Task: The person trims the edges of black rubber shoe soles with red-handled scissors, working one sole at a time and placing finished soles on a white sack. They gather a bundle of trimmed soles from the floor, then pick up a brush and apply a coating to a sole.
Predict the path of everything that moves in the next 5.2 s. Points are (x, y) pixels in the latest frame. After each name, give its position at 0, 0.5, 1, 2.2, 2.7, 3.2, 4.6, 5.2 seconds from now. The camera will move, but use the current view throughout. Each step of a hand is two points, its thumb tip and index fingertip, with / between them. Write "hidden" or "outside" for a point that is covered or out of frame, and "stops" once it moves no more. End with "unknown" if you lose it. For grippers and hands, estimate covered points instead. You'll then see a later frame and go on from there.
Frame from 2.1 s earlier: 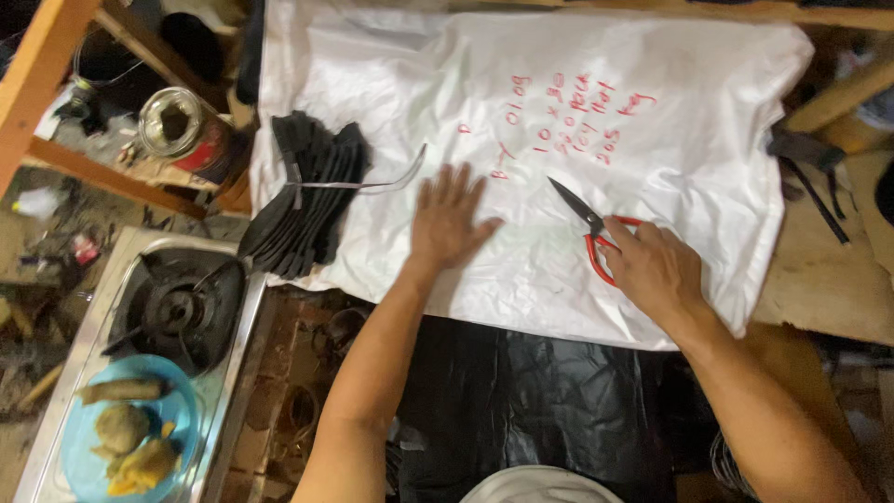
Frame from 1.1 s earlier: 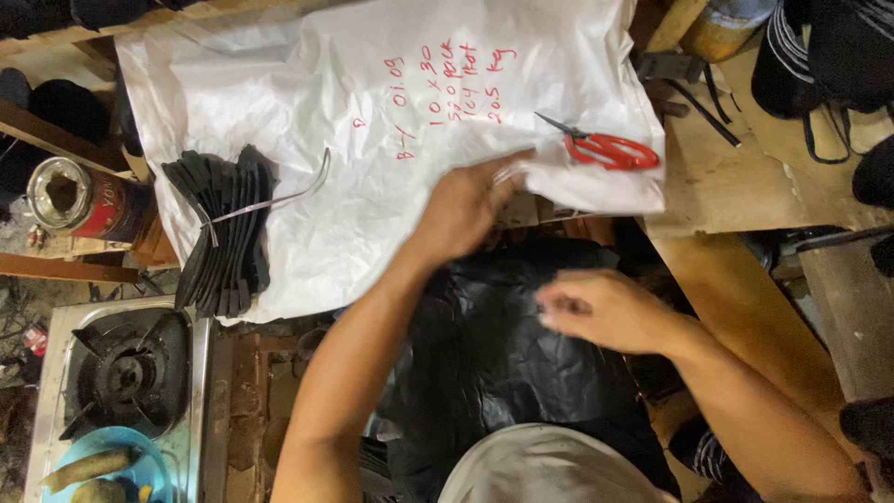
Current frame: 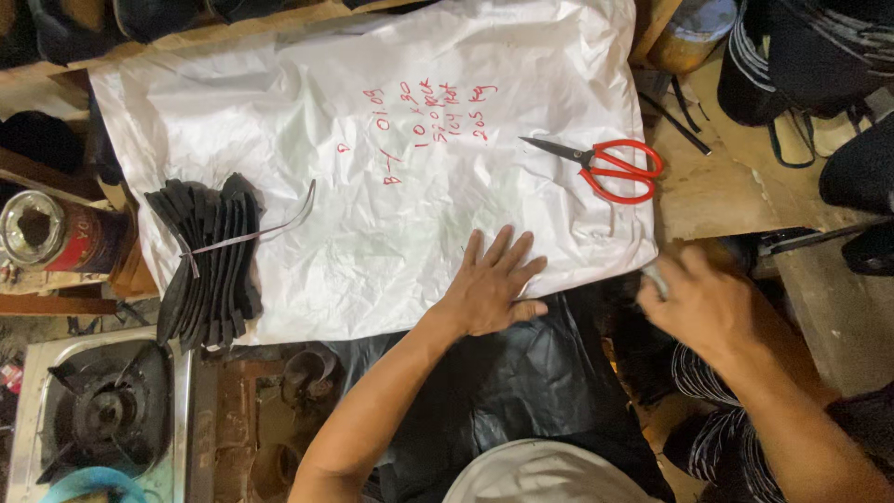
metal pincers with white handles: (655, 281) (690, 198) (721, 219) stops
black rubber shoe sole: hidden hidden hidden hidden hidden hidden (82, 280) (435, 249)
wide wooden brush with green tip: hidden hidden hidden hidden hidden hidden (645, 317) (552, 207)
left hand: (541, 303)/(542, 256) (495, 224)/(474, 180) (490, 152)/(468, 114) unknown
right hand: (647, 281)/(656, 254) (679, 217)/(695, 196) (542, 306)/(556, 266) unknown

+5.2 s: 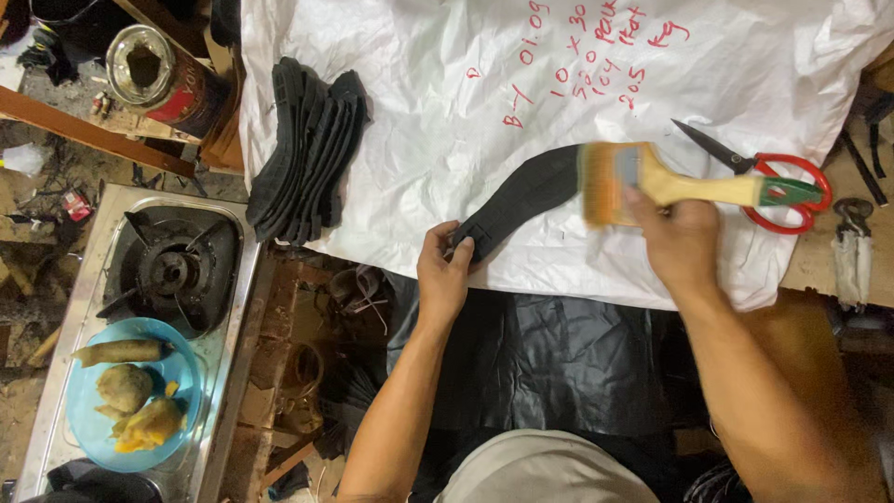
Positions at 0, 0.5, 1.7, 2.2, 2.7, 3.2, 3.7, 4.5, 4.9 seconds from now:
black rubber shoe sole: (520, 196) (509, 205) (548, 155) (563, 132) (560, 134) (562, 130) (534, 155) (518, 174) (500, 185)
wide wooden brush with green tip: (670, 186) (567, 159) (585, 172) (548, 158) (524, 173) (527, 164) (600, 100) (558, 188) (523, 144)
left hand: (468, 239)/(459, 225) (473, 242)/(464, 231) (472, 213)/(486, 190) (498, 198)/(479, 157) (508, 199)/(455, 128) (512, 197)/(455, 129) (488, 229)/(445, 178) (462, 220)/(469, 224) (451, 222)/(460, 223)
right hand: (619, 198)/(623, 189) (548, 161)/(563, 154) (547, 205)/(558, 203) (532, 177)/(537, 157) (539, 171)/(547, 159) (523, 163)/(545, 155) (530, 161)/(541, 148) (525, 211)/(531, 193) (509, 148)/(539, 153)

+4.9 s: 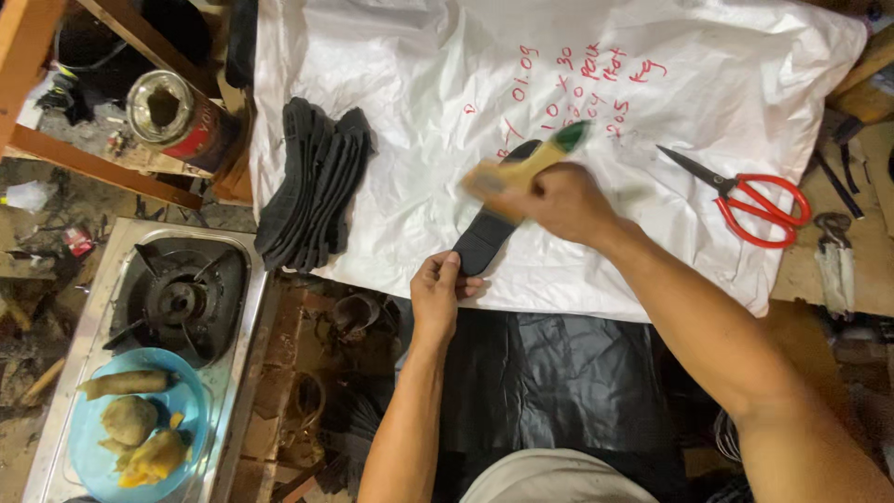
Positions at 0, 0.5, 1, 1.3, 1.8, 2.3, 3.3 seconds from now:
black rubber shoe sole: (499, 212) (504, 200) (503, 203) (482, 184) (510, 205) (509, 209) (470, 222)
wide wooden brush with green tip: (520, 173) (526, 200) (531, 168) (626, 104) (548, 139) (604, 120) (594, 286)
left hand: (453, 249)/(461, 250) (458, 248)/(468, 248) (472, 248)/(470, 239) (470, 277)/(472, 251) (469, 287)/(478, 263) (470, 283)/(473, 260) (432, 263)/(420, 239)
right hand: (507, 178)/(535, 181) (501, 229)/(504, 216) (511, 186)/(535, 179) (577, 125)/(586, 128) (520, 156)/(535, 143) (568, 139)/(590, 136) (583, 300)/(566, 274)

